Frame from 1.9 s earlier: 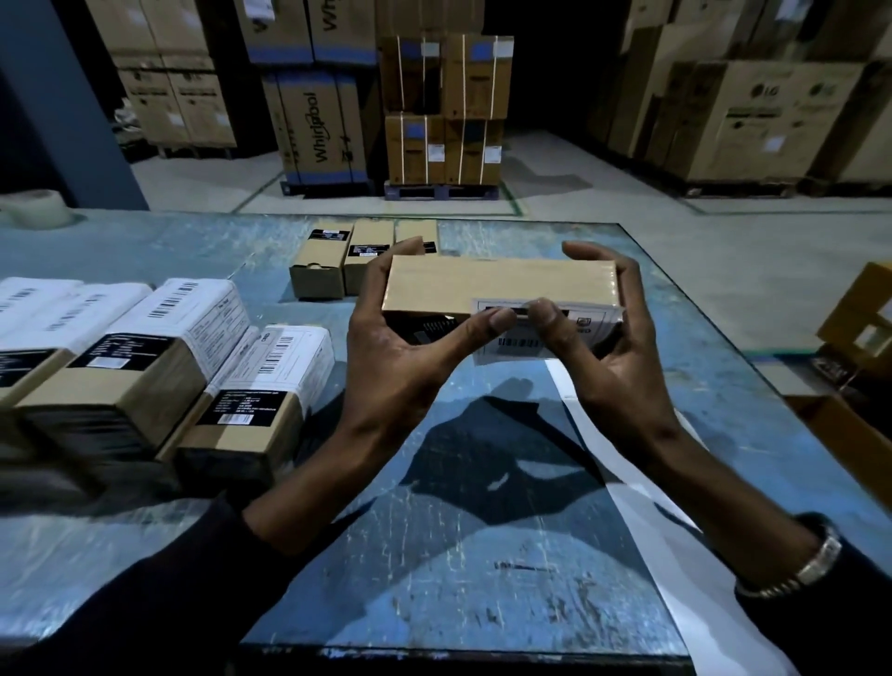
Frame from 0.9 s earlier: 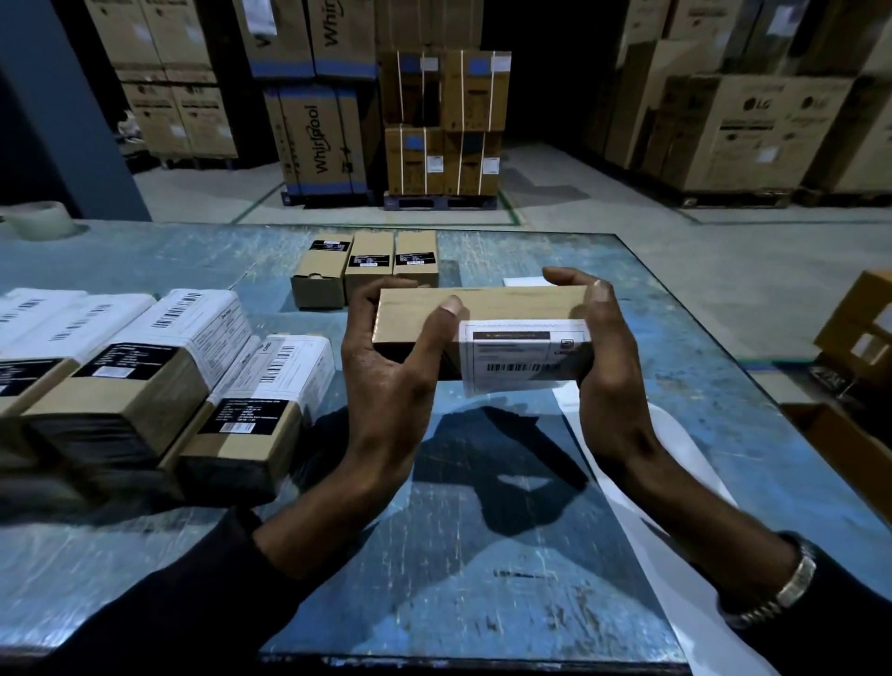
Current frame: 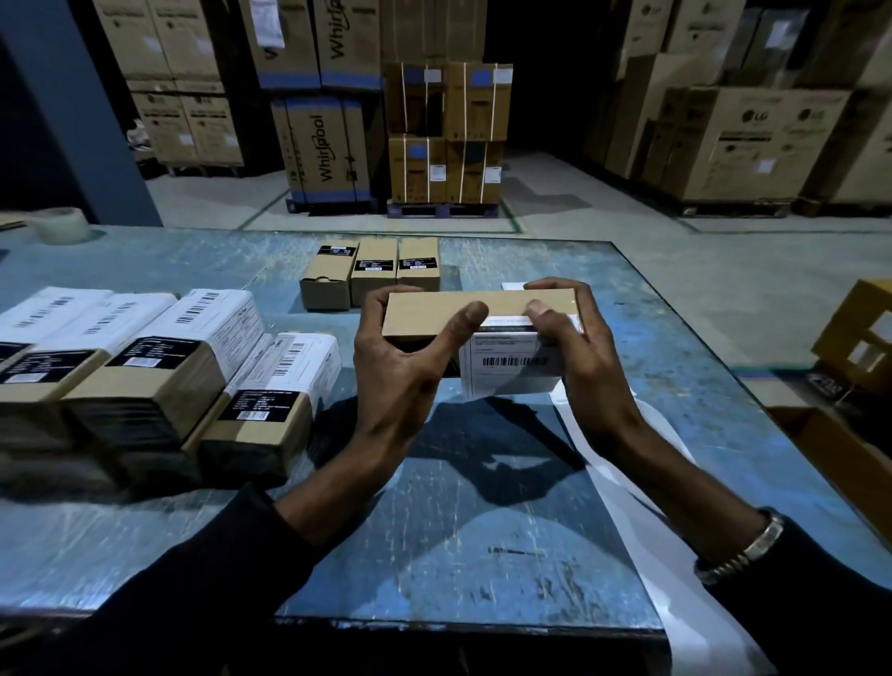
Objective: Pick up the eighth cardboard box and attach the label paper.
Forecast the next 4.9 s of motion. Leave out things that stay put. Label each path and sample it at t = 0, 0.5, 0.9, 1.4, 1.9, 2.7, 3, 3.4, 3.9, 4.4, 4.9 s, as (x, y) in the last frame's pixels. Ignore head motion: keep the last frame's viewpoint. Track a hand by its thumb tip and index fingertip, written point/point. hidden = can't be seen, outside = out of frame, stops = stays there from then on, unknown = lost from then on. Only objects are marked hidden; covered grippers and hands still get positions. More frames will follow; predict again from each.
small cardboard box with black sticker: (481, 330) (473, 335) (480, 335) (476, 339) (486, 321) (496, 367) (485, 384) (482, 398) stops
white barcode shipping label: (511, 361) (505, 365) (516, 367) (509, 370) (525, 356) (541, 347) (507, 330) (506, 335) (509, 359) (513, 373) (513, 377)
left hand: (472, 311)/(422, 296) (437, 302)/(413, 305) (463, 310)/(426, 303) (456, 306)/(425, 308) (433, 278)/(420, 291) (461, 391)/(478, 330) (459, 417)/(460, 357) (477, 415)/(471, 370) (477, 424)/(477, 362) (481, 418)/(486, 355) (481, 413)/(484, 353)
right hand: (538, 305)/(528, 295) (539, 307)/(522, 299) (525, 315)/(525, 297) (535, 311)/(520, 313) (544, 296)/(518, 316) (562, 296)/(530, 334) (573, 317)/(524, 335) (540, 417)/(511, 368) (530, 430)/(503, 366) (533, 434)/(500, 364) (529, 427)/(502, 354)

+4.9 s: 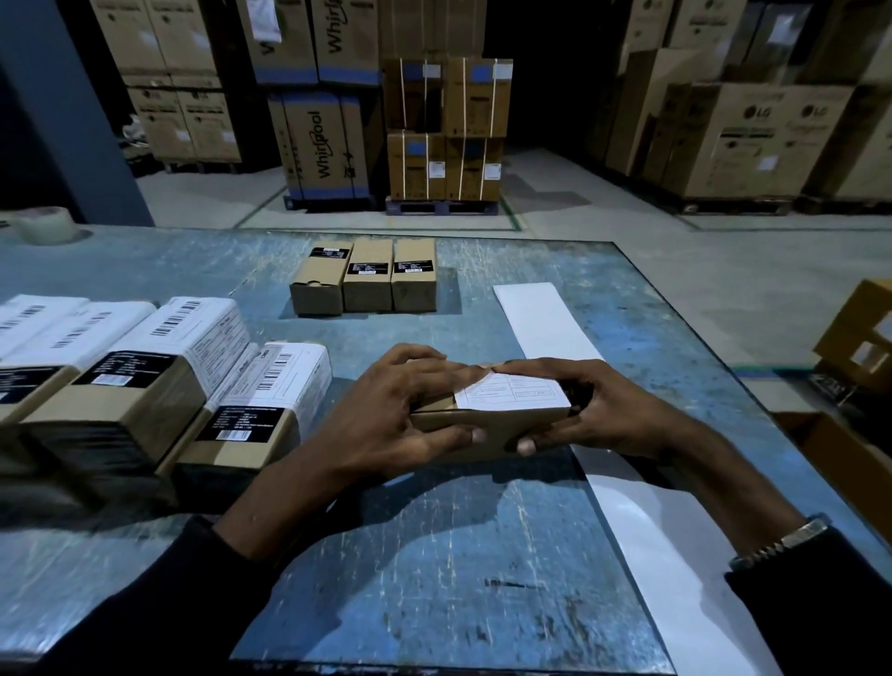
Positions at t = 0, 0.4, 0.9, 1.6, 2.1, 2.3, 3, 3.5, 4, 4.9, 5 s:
small cardboard box with black sticker: (481, 418) (479, 420) (479, 417) (479, 417) (484, 419) (485, 420) (485, 423) (488, 424) (486, 430) (475, 374) (479, 383)
white barcode shipping label: (511, 392) (514, 398) (512, 393) (506, 393) (507, 391) (508, 392) (510, 396) (511, 397) (512, 401) (505, 367) (510, 374)
left hand: (477, 432)/(480, 365) (475, 428)/(486, 374) (477, 442)/(477, 370) (476, 440)/(464, 383) (483, 408)/(467, 385) (480, 411)/(468, 383) (503, 417)/(464, 386) (467, 415)/(467, 387) (469, 426)/(469, 387) (453, 404)/(441, 345) (447, 413)/(449, 358)
right hand: (528, 446)/(500, 367) (530, 447)/(501, 380) (533, 362)/(506, 350) (504, 404)/(493, 400) (499, 427)/(492, 398) (508, 422)/(493, 393) (547, 448)/(495, 384) (547, 441)/(491, 382) (537, 437)/(494, 378) (545, 423)/(524, 314) (537, 413)/(511, 330)

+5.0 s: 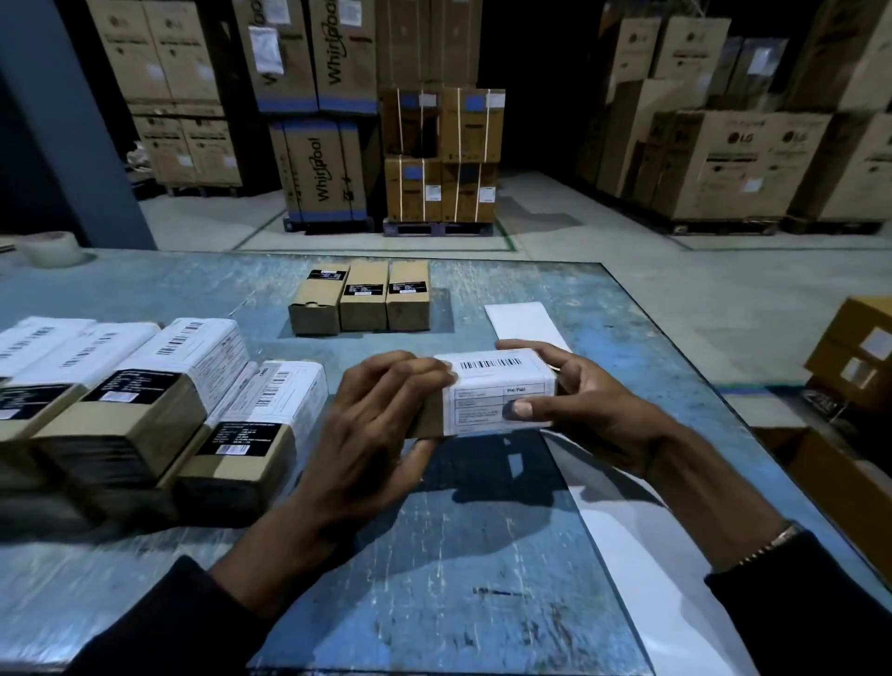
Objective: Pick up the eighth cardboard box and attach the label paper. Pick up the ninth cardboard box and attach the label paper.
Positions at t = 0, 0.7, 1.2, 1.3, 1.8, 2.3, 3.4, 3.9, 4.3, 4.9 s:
small cardboard box with black sticker: (463, 396) (410, 365) (270, 369) (268, 375) (248, 378) (254, 367) (234, 393) stops
white barcode shipping label: (498, 389) (442, 343) (297, 343) (293, 349) (273, 347) (294, 341) hidden (269, 349) stops
left hand: (438, 427)/(439, 374) (429, 405)/(387, 345) (304, 384)/(268, 367) (302, 391)/(269, 377) (285, 387)/(245, 385) (326, 367)/(273, 351) (360, 352)/(301, 330) (444, 315)/(407, 277) (447, 325)/(434, 300) (440, 317)/(407, 269)
right hand: (523, 427)/(499, 348) (498, 409)/(483, 356) (461, 442)/(463, 426) (462, 444)/(464, 433) (465, 440)/(467, 440) (467, 433)/(469, 436) (469, 437)/(471, 438) (502, 388)/(501, 395) (496, 393)/(495, 402) (496, 393)/(495, 401)

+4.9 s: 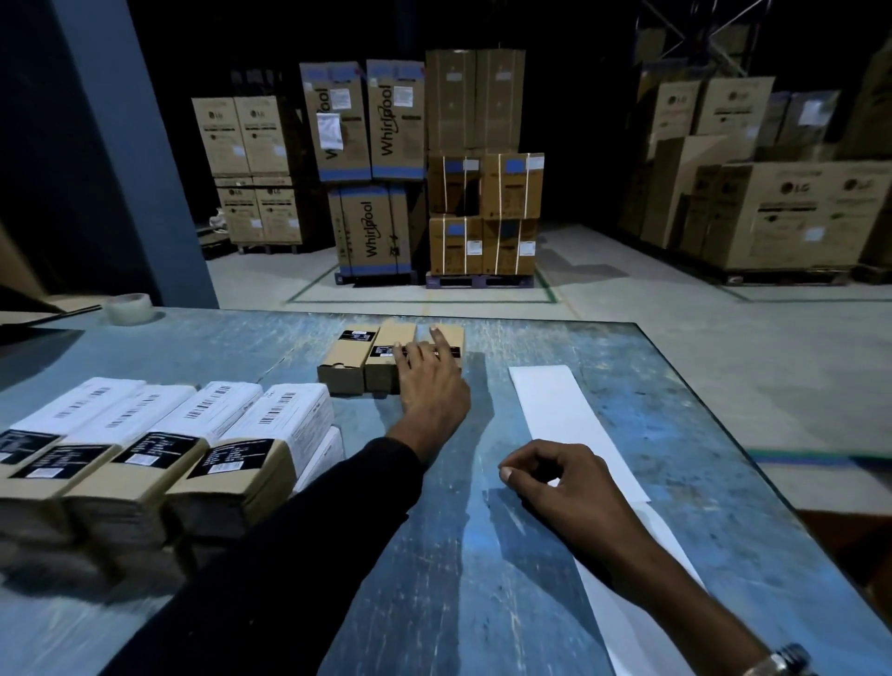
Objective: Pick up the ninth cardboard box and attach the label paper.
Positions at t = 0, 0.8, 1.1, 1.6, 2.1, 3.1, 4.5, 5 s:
small cardboard box with black sticker: (443, 354) (447, 559) (448, 591) (448, 586) (439, 581) stops
long white label backing strip: (616, 488) (616, 488) (616, 488) (616, 488) (616, 488) (639, 610) (593, 508) (587, 501)
left hand: (460, 380)/(429, 332) (369, 620)/(427, 512) (390, 643)/(424, 523) (422, 643)/(424, 535) outside outside (675, 661)/(691, 643) (702, 672)/(708, 632)
right hand: (506, 467)/(504, 477) (498, 487)/(496, 489) (507, 539)/(507, 540) (583, 474)/(584, 474) outside (703, 634)/(688, 603) (580, 340)/(580, 325) (570, 332)/(584, 303)

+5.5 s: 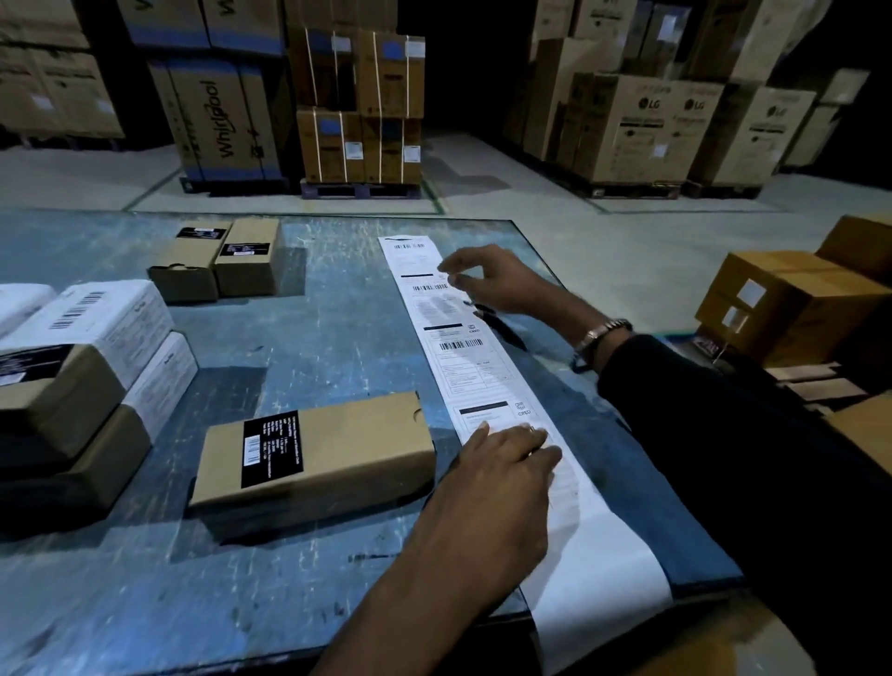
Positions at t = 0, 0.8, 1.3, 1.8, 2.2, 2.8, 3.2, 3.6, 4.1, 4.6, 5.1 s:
long white label backing strip: (481, 387) (477, 403) (483, 406) (489, 410) (481, 414) (480, 415) (486, 415) (487, 417) (486, 403) (480, 395) (500, 417)
white barcode shipping label: (499, 420) (499, 420) (499, 420) (524, 456) (516, 464) (517, 465) (524, 453) (522, 454) (543, 425) (528, 409) (548, 382)
left hand: (536, 481)/(556, 445) (508, 532)/(508, 511) (515, 532)/(494, 530) (520, 511)/(526, 506) (512, 532)/(523, 519) (522, 541)/(528, 517) (527, 525)/(507, 472) (580, 562)/(550, 521) (555, 471)/(547, 463) (555, 499)/(536, 501) (565, 484)/(542, 489)
right hand: (454, 278)/(444, 269) (546, 542)/(529, 477) (543, 508)/(537, 495) (555, 514)/(542, 485) (523, 510)/(527, 485) (530, 502)/(526, 500) (549, 435)/(547, 445) (534, 429)/(536, 435) (527, 384)/(530, 395) (541, 361)/(542, 370) (580, 333)/(580, 346)

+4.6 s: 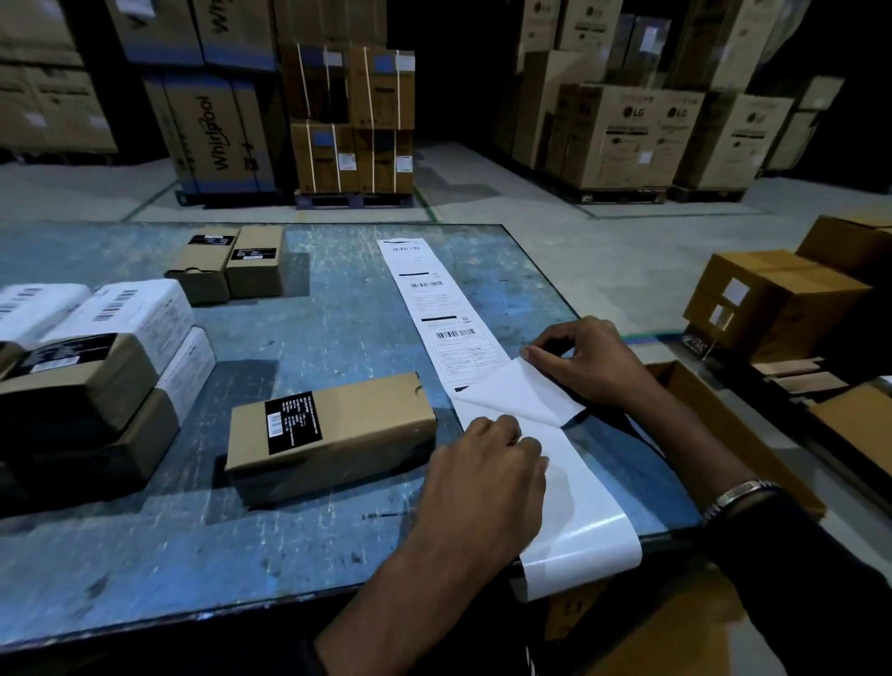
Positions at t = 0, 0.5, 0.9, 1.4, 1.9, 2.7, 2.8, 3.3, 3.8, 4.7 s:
long white label backing strip: (474, 371) (492, 387) (500, 389) (500, 385) (451, 388) stops
white barcode shipping label: (519, 392) (537, 368) (564, 344) (625, 310) (392, 363) (341, 400) (340, 398) (388, 394) (389, 408) (386, 412)
left hand: (543, 463)/(527, 468) (550, 448)/(531, 455) (548, 446)/(530, 449) (541, 438)/(539, 424) (319, 318)/(358, 363) (257, 331)/(259, 361) (261, 328)/(263, 358) (329, 333)/(328, 357) (329, 365)/(323, 382) (327, 366)/(322, 382)
right hand: (529, 348)/(530, 357) (565, 322)/(565, 334) (618, 307)/(615, 315) (659, 265)/(652, 271) (433, 383)/(431, 381) (410, 444)/(414, 477) (413, 446)/(419, 484) (455, 432)/(450, 446) (451, 443)/(449, 458) (445, 445)/(445, 468)

